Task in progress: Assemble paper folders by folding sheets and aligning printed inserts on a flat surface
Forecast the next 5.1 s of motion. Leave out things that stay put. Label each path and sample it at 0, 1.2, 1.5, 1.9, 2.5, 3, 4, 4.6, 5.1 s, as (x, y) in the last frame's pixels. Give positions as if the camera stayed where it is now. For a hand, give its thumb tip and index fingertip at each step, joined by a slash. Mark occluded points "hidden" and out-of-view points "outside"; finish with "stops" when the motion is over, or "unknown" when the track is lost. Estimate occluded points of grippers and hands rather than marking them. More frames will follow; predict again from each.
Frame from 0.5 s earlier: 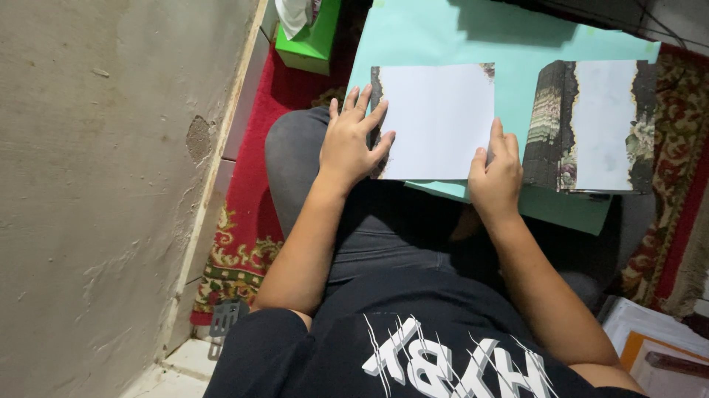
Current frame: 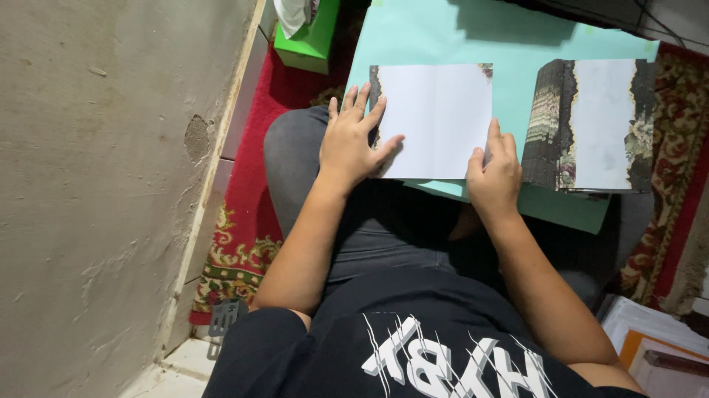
left hand: (399, 138)/(385, 99) (422, 119)/(383, 86) (422, 91)/(428, 64) (420, 86)/(427, 70) (424, 78)/(428, 71) (442, 144)/(445, 107) (442, 92)/(435, 52) (444, 147)/(443, 108) (445, 113)/(436, 73)
right hand: (478, 152)/(495, 121) (432, 188)/(431, 142) (441, 182)/(435, 151) (442, 181)/(436, 149) (439, 112)/(436, 70) (454, 122)/(470, 86) (453, 143)/(472, 106) stops

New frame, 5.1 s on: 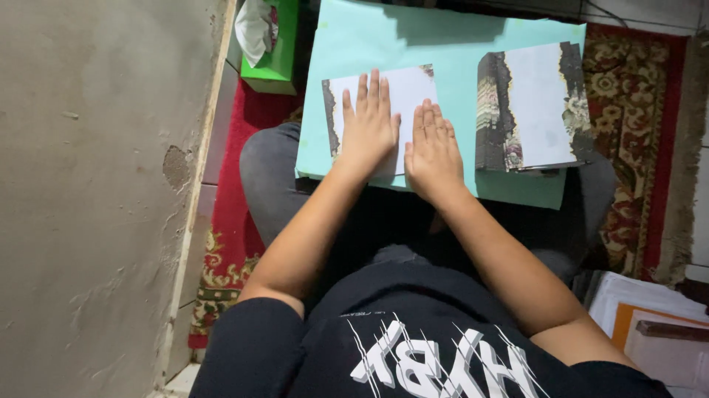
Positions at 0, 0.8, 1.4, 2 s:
folded paper sheet with dark floral border: (541, 105) (535, 105) (568, 87) (439, 85)
left hand: (399, 115)/(385, 81) (392, 146)/(388, 110) (388, 147)/(384, 116) (289, 122)/(296, 101)
right hand: (408, 145)/(418, 109) (504, 147)/(577, 114) (578, 125)/(579, 125) (462, 131)/(459, 109)

